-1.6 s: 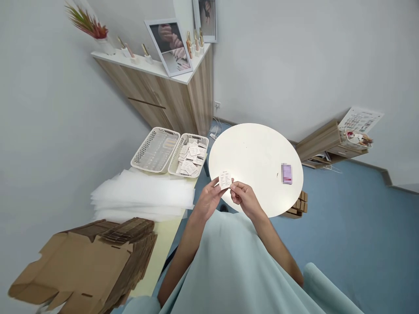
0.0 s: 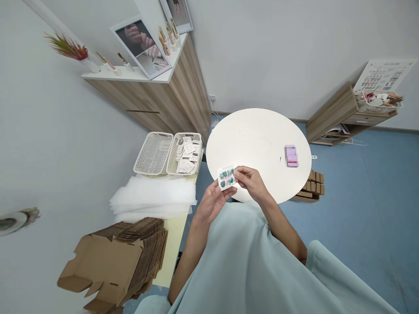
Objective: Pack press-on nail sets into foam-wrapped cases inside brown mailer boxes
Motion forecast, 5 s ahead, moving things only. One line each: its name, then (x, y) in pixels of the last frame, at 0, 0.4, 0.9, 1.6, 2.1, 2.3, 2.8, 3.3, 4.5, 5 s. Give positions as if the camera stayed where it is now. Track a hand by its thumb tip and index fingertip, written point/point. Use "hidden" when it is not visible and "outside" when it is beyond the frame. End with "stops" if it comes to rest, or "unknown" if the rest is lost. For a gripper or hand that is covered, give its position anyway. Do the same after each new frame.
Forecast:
left hand: (221, 185)/(229, 176) (231, 182)/(216, 170) (223, 182)/(222, 176) (232, 184)/(217, 171) (221, 180)/(217, 175) (221, 182)/(220, 178) (218, 179)/(221, 176) (225, 180)/(224, 180) (230, 175)/(224, 170) (222, 178)/(220, 174)
right hand: (233, 171)/(233, 175) (231, 172)/(233, 176) (238, 168)/(240, 174) (230, 174)/(234, 177) (238, 166)/(238, 173) (239, 165)/(235, 180) (234, 181)/(232, 167) (232, 190)/(232, 164) (235, 185)/(234, 172) (228, 184)/(220, 169)

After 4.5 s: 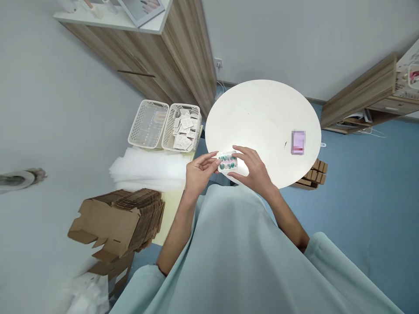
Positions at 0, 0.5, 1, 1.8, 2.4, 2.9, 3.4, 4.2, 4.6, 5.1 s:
clear hinged plastic case with tan strips: (159, 117) (159, 117) (159, 117) (159, 117) (159, 116) (169, 121) (227, 146) (247, 157) (231, 158) (218, 152)
left hand: (223, 160)/(218, 152) (217, 160)/(216, 155) (202, 163)/(203, 157) (147, 138)/(145, 132) (161, 124)/(164, 112) (172, 130)/(171, 114) (231, 155)/(233, 137) (250, 165)/(253, 148) (233, 167)/(235, 148) (216, 150)/(220, 142)
right hand: (228, 171)/(228, 157) (223, 167)/(216, 149) (219, 164)/(216, 146) (183, 153)/(184, 134) (188, 161)/(190, 144) (195, 157)/(197, 139) (225, 156)/(229, 136) (242, 168)/(245, 147) (226, 168)/(231, 148) (217, 162)/(225, 142)

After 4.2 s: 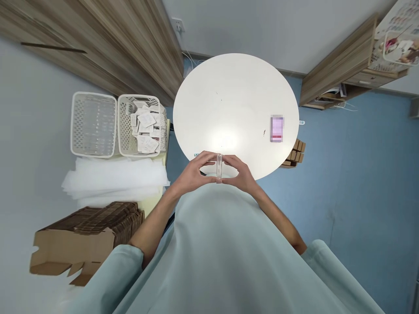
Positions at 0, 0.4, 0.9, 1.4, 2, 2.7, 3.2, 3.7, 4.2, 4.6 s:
white card of teal press-on nails: (198, 156) hidden hidden hidden hidden (199, 156) (204, 154) (206, 153) (192, 173) (190, 175)
clear hinged plastic case with tan strips: (219, 167) (201, 172) (187, 166) (186, 163) (177, 156) (146, 170) (164, 165) (189, 158) (191, 161) (190, 164)
left hand: (223, 179)/(225, 157) (203, 186)/(204, 160) (180, 167)/(186, 152) (174, 158)/(181, 150) (163, 153)/(168, 150) (126, 172)/(132, 166) (150, 164)/(155, 159) (179, 154)/(186, 153) (180, 158)/(189, 157) (179, 161)/(187, 157)
right hand: (216, 180)/(217, 155) (196, 185)/(200, 159) (185, 177)/(191, 153) (189, 176)/(187, 162) (186, 178)/(186, 167) (202, 160)/(201, 154) (207, 156)/(209, 152) (208, 157)/(211, 148) (198, 173)/(191, 167) (194, 171)/(191, 164)

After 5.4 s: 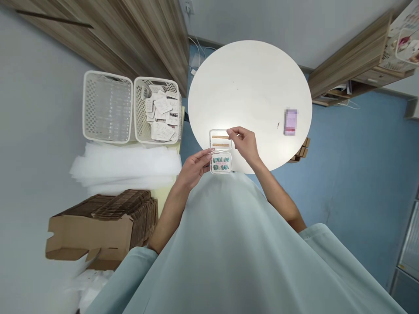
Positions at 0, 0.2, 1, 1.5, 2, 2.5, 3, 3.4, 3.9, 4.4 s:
white card of teal press-on nails: (221, 162) (221, 160) (222, 151) (224, 150) (220, 147) (211, 147) hidden hidden hidden hidden
clear hinged plastic case with tan strips: (221, 151) (220, 151) (222, 151) (224, 149) (220, 146) (211, 147) stops
left hand: (213, 155)/(214, 150) (213, 152)/(213, 145) (215, 148)/(215, 140) (219, 156)/(214, 147) (216, 153)/(211, 147) (208, 151)/(205, 149) (203, 151)/(203, 147) (157, 168)/(154, 163) (141, 173)/(136, 168) (142, 174)/(143, 170)
right hand: (227, 127)/(226, 135) (229, 133)/(226, 135) (231, 157)/(233, 158) (232, 156)/(233, 162) (225, 154)/(227, 159) (215, 151)/(217, 156) (217, 151)/(218, 156) (197, 154)/(199, 155) (161, 166)/(163, 165) (157, 169)/(159, 169)

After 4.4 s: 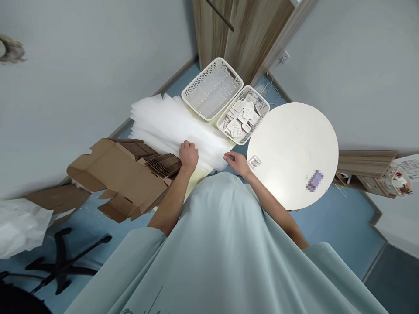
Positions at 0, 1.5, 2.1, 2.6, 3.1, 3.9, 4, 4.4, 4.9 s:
white foam wrapping sheet: (182, 133) (192, 131) (266, 153) (307, 180) (304, 182) (288, 163) (288, 161) (292, 156) (290, 160)
left hand: (197, 149)/(197, 146) (232, 156)/(225, 144) (280, 158)/(277, 146) (333, 189)/(324, 187) unknown
right hand: (224, 157)/(223, 157) (232, 145)/(231, 149) (283, 174)/(278, 173) (321, 188)/(314, 186) (321, 187)/(315, 186) (301, 168)/(298, 170) (298, 166)/(295, 168) (304, 155)/(301, 158) (293, 171)/(292, 171)

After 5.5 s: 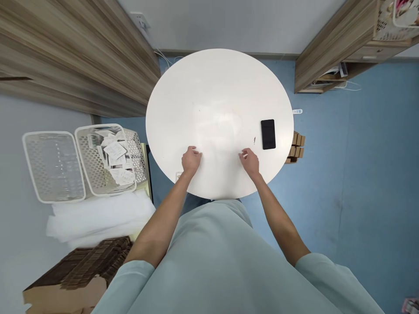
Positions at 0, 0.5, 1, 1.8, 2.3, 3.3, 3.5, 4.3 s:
clear hinged plastic case with tan strips: (179, 177) (185, 177) (187, 178) (215, 176) (214, 176) stops
white foam wrapping sheet: (220, 144) (224, 143) (224, 143) (217, 141) (214, 142) (205, 135) (204, 135) (201, 135)
left hand: (200, 154)/(197, 148) (180, 170)/(181, 162) (185, 186)/(186, 171) (213, 184)/(215, 171) (214, 180)/(211, 168) (206, 179)/(207, 179) (206, 179)/(207, 180) (205, 182)/(208, 175)
right hand: (240, 153)/(242, 151) (265, 130)/(265, 129) (255, 148)/(256, 145) (236, 182)/(237, 182) (224, 185)/(223, 185) (220, 177)/(223, 176) (220, 176)/(221, 176) (216, 177)/(219, 178)

